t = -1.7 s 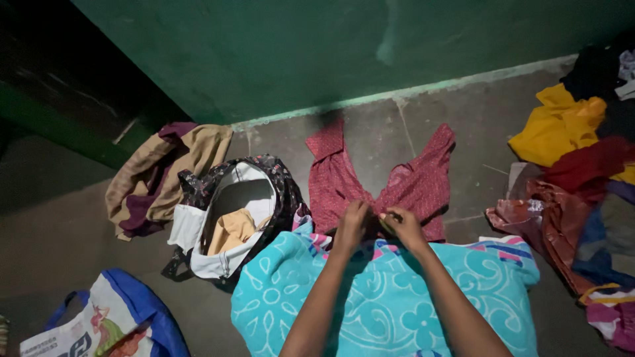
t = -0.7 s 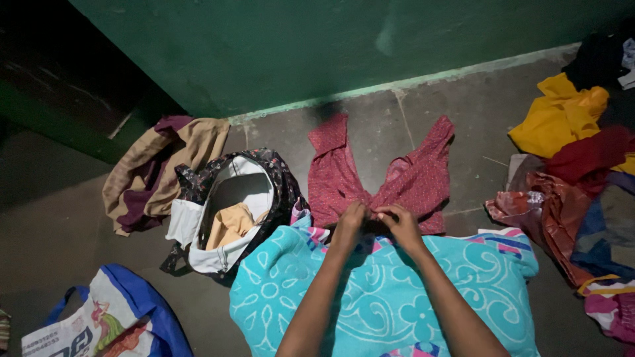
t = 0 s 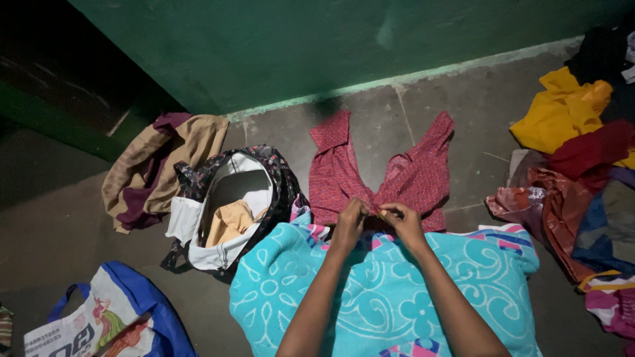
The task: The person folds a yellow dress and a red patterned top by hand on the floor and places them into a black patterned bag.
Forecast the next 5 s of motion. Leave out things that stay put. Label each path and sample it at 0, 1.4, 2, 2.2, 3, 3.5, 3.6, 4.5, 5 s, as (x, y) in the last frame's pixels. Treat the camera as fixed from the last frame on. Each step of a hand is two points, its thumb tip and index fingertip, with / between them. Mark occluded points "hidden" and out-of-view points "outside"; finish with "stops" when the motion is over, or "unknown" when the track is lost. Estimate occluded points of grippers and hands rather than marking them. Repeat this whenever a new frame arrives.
red patterned top: (381, 191) (382, 191) (380, 188) (382, 190) (380, 201) (381, 191) (389, 184) (397, 174) (391, 180)
left hand: (362, 215)/(363, 210) (368, 207)/(370, 200) (370, 205)/(368, 200) (367, 212)/(371, 204) (329, 221)/(314, 212) (324, 176)/(302, 165) (318, 163)/(314, 156) (277, 147)/(266, 144) (287, 161)/(282, 152)
right hand: (384, 213)/(382, 208) (385, 212)/(379, 204) (385, 205)/(385, 195) (390, 203)/(390, 193) (432, 220)/(435, 210) (441, 167)/(448, 161) (451, 157)/(458, 148) (506, 137)/(514, 120) (487, 155)/(489, 140)

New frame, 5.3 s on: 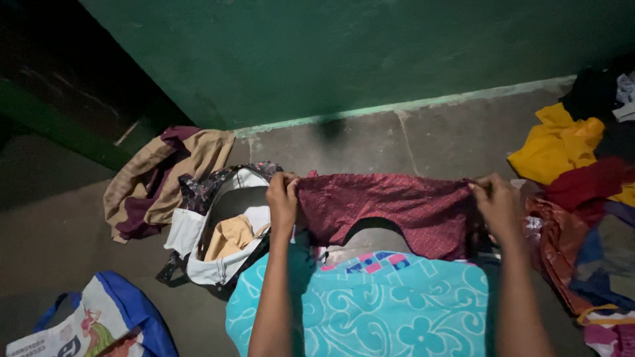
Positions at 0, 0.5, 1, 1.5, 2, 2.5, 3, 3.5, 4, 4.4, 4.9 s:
red patterned top: (387, 202) (400, 207) (394, 201) (394, 213) (394, 217) (393, 227) (392, 227) (395, 199) (416, 200) (391, 212) (385, 144)
left hand: (294, 180)/(290, 178) (294, 174)/(289, 169) (387, 161)/(380, 144) (381, 170)/(376, 156) (382, 180)/(382, 173) (394, 207)/(387, 196) (387, 204)/(380, 190) (365, 223)/(354, 213) (335, 222)/(329, 213) (316, 192)/(314, 200) (326, 184)/(343, 175)
right hand: (473, 185)/(482, 185) (515, 174)/(510, 170) (408, 158)/(414, 146) (399, 168)/(399, 162) (400, 181)/(400, 168) (403, 194)/(399, 179) (393, 196)/(392, 185) (426, 178)/(424, 161) (494, 158)/(500, 146) (508, 156)/(514, 150) (480, 147)/(482, 135)

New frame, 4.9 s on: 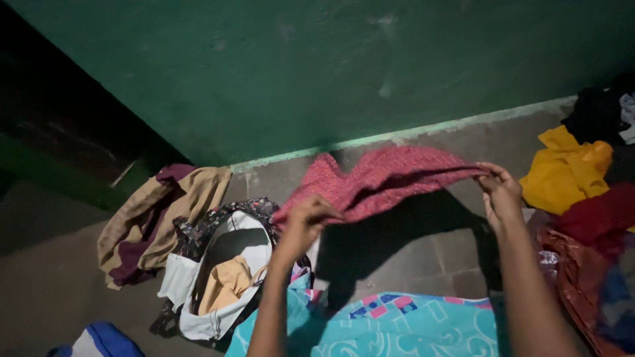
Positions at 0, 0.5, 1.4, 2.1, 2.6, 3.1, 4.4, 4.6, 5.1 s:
red patterned top: (382, 180) (394, 215) (394, 219) (397, 216) (395, 236) (394, 222) (405, 217) (398, 223) (392, 227)
left hand: (322, 227)/(339, 218) (364, 274)/(367, 275) (345, 266)/(343, 270) (351, 258)/(357, 266) (344, 252)/(343, 269) (345, 241)/(335, 232) (348, 238)/(346, 228) (347, 235)/(346, 224) (351, 232)/(345, 219)
right hand: (482, 178)/(484, 166) (421, 253)/(414, 238) (373, 276)/(369, 273) (388, 273)/(375, 250) (376, 296)/(377, 297) (406, 209)/(407, 204) (366, 259)/(369, 227) (370, 258)/(364, 235) (385, 244)/(386, 246)

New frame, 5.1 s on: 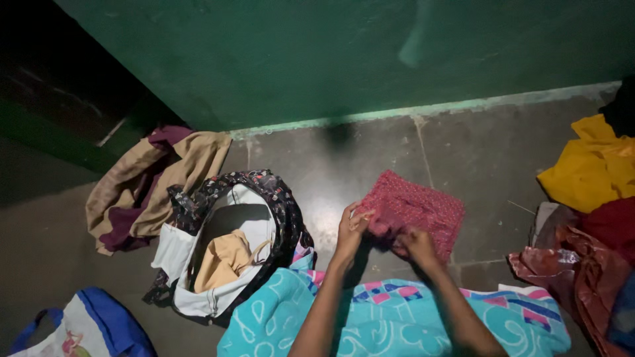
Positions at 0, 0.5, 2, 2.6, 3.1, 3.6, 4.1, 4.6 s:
red patterned top: (411, 216) (410, 216) (413, 218) (423, 211) (417, 200) (418, 200) (420, 205) (394, 214)
left hand: (367, 219)/(360, 204) (380, 241)/(377, 228) (387, 253)/(397, 228) (411, 205)/(403, 200) (404, 190)/(395, 187) (400, 182)/(396, 180) (396, 213)/(402, 195) (364, 222)/(372, 203)
right hand: (400, 233)/(400, 234) (402, 228)/(418, 209) (405, 245)/(397, 234) (432, 226)/(437, 214) (434, 197)/(442, 196) (437, 193)/(449, 189) (433, 225)/(426, 203) (415, 223)/(404, 203)

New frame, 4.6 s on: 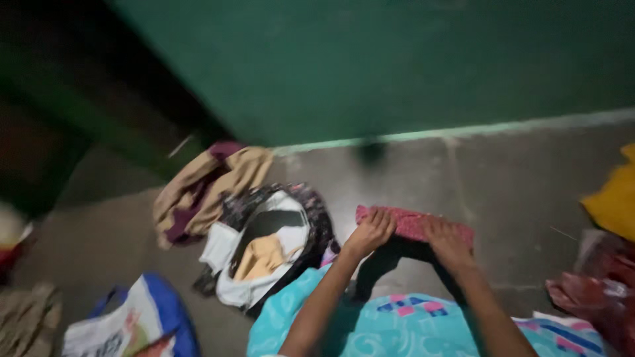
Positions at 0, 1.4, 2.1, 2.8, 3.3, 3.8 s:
red patterned top: (413, 225) (263, 255) (253, 254) (258, 261) (254, 268) (241, 261)
left hand: (383, 230)/(391, 213) (242, 272)/(238, 264) (243, 274)/(229, 252) (237, 270)/(207, 242) (223, 277)/(199, 252) (233, 266)/(213, 252)
right hand: (434, 237)/(424, 216) (300, 267)/(276, 257) (286, 256)/(262, 246) (254, 278)/(248, 267) (280, 295)/(284, 291) (253, 276)/(257, 270)

